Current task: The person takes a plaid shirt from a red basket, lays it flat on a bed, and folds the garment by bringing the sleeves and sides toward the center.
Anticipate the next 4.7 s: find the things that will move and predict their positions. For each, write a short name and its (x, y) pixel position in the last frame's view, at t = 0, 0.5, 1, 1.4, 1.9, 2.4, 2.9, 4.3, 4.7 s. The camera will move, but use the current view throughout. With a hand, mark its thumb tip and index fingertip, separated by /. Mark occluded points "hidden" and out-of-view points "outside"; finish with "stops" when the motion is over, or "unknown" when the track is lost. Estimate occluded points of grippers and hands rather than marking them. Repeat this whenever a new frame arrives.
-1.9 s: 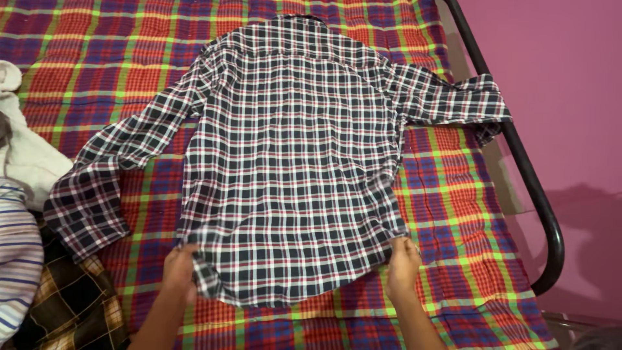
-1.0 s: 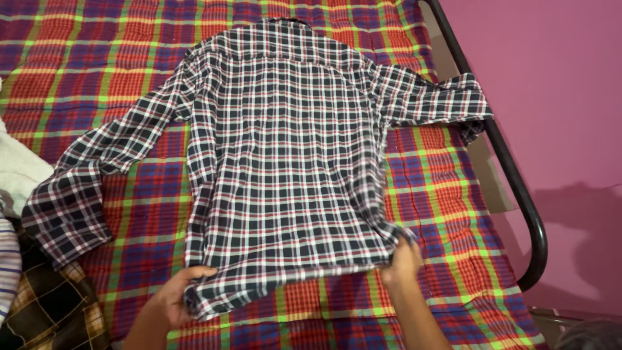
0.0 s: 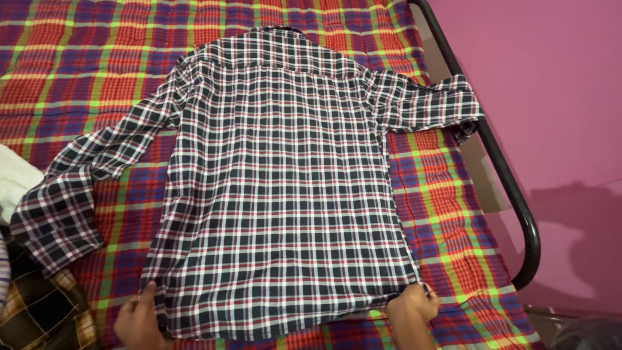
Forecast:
black, white and red plaid shirt: (282, 175) (283, 172) (280, 167) (280, 167) (282, 165) (277, 161) (284, 159) (293, 149) (296, 147)
left hand: (149, 283)/(143, 306) (151, 268)/(152, 276) (156, 257)/(135, 247) (147, 218)/(131, 196) (74, 220)/(54, 217) (157, 219)/(158, 197) (202, 218)/(211, 216) (239, 172)/(244, 166) (195, 123)/(188, 130)
right hand: (410, 282)/(425, 290) (275, 273)/(277, 231) (243, 256)/(242, 221) (215, 254)/(208, 220) (219, 256)/(210, 219) (195, 185)/(201, 178) (250, 206)/(250, 208) (242, 128)/(241, 121) (271, 116)/(272, 112)

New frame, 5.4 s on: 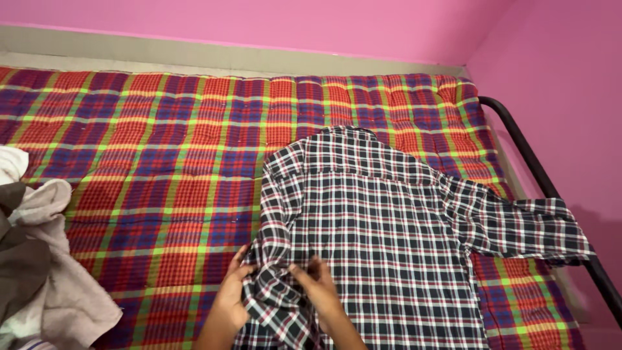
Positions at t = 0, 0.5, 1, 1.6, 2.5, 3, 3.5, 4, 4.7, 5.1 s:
black, white and red plaid shirt: (364, 270) (370, 274) (373, 270) (372, 271) (370, 273) (368, 287) (368, 302) (363, 297) (362, 293) (362, 304)
left hand: (254, 266)/(250, 247) (265, 292)/(272, 287) (272, 296)/(269, 267) (240, 280)/(219, 288) (235, 305)/(241, 310) (225, 332)/(239, 330) outside outside outside outside
right hand: (293, 264)/(311, 259) (308, 269)/(312, 269) (362, 292)/(353, 292) (283, 306)/(308, 306) (282, 339)/(301, 326) outside outside outside outside outside

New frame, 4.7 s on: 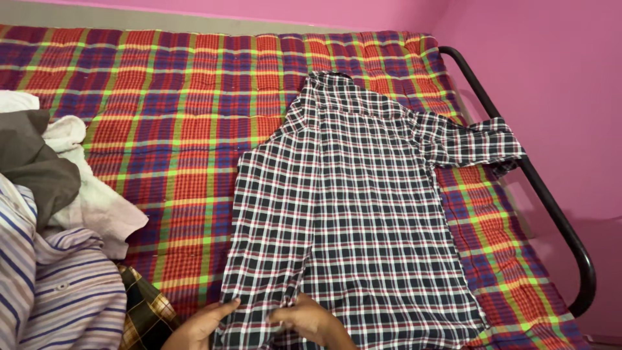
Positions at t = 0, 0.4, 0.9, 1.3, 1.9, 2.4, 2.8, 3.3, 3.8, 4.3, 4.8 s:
left hand: (234, 307)/(228, 320) (233, 298)/(215, 312) (234, 300)/(223, 309) (227, 298)/(220, 304) (238, 318)/(225, 325) (229, 306)/(226, 292) (236, 265)/(238, 253) (239, 225)/(241, 234) (254, 173)/(251, 173) (255, 155)/(251, 156) (245, 154)/(243, 156)
right hand: (268, 316)/(294, 306) (272, 297)/(275, 301) (273, 310)/(302, 303) (265, 344)/(287, 327) (269, 326)/(301, 328) (294, 290)/(297, 284) (291, 257)/(295, 257) (291, 228)/(303, 232) (296, 183)/(296, 183) (304, 161)/(307, 165) (301, 143)/(302, 146)

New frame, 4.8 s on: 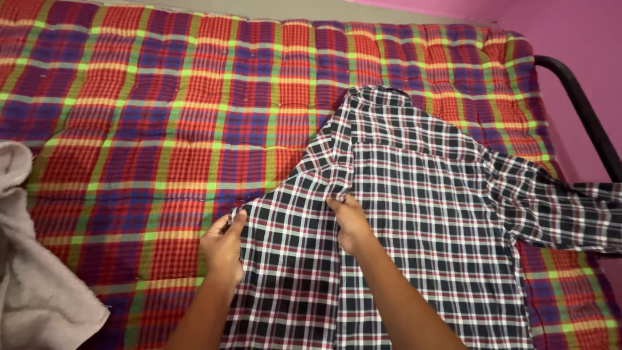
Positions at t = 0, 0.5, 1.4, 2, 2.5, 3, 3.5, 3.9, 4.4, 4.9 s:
black, white and red plaid shirt: (387, 261) (389, 262) (379, 260) (379, 260) (379, 260) (379, 260) (373, 265) (375, 270) (370, 274) (370, 274)
left hand: (246, 214)/(243, 212) (231, 207)/(237, 213) (270, 263)/(269, 232) (264, 315)/(262, 280) outside/(256, 336) outside outside outside outside outside
right hand: (327, 199)/(327, 197) (324, 170)/(337, 174) (293, 252)/(305, 217) (284, 303)/(297, 264) (288, 347)/(305, 308) outside outside outside outside outside

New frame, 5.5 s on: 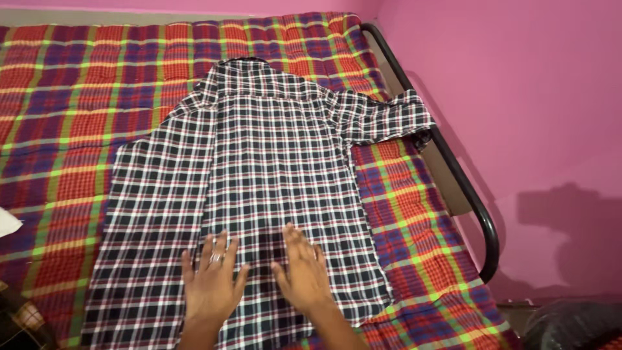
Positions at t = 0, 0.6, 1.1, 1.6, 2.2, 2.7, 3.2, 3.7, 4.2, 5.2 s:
black, white and red plaid shirt: (243, 187) (243, 187) (243, 187) (249, 179) (251, 178) (250, 179) (261, 165) (243, 176) (243, 181) (242, 186)
left hand: (244, 269)/(232, 241) (276, 206)/(266, 184) (299, 158)/(290, 137) (315, 146)/(303, 129) (343, 149)/(331, 121) (327, 161)/(331, 141) (325, 156)/(324, 158) (312, 146)/(307, 159) (311, 165)/(298, 162) (274, 183)/(280, 165)
right hand: (275, 264)/(289, 227) (314, 199)/(328, 171) (350, 148)/(365, 134) (402, 129)/(413, 128) (345, 132)/(345, 129) (387, 131)/(399, 131) (375, 115)/(385, 98) (323, 199)/(311, 192) (331, 169)/(325, 176) (341, 157)/(340, 163)

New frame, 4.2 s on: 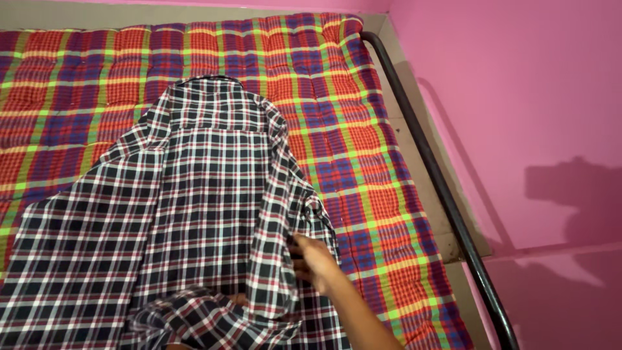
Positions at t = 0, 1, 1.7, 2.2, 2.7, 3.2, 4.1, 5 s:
left hand: (261, 253)/(251, 236) (210, 276)/(226, 241) (280, 188)/(262, 185) (270, 193)/(269, 207) (256, 202)/(259, 208) (258, 226)/(250, 248) (260, 296)/(248, 288) (249, 295)/(238, 307)
right hand: (299, 237)/(295, 241) (314, 219)/(313, 225) (321, 201)/(322, 211) (313, 208)/(323, 219) (344, 203)/(340, 208) (331, 226)/(337, 239) (315, 255)/(316, 254) (294, 278)/(323, 269)

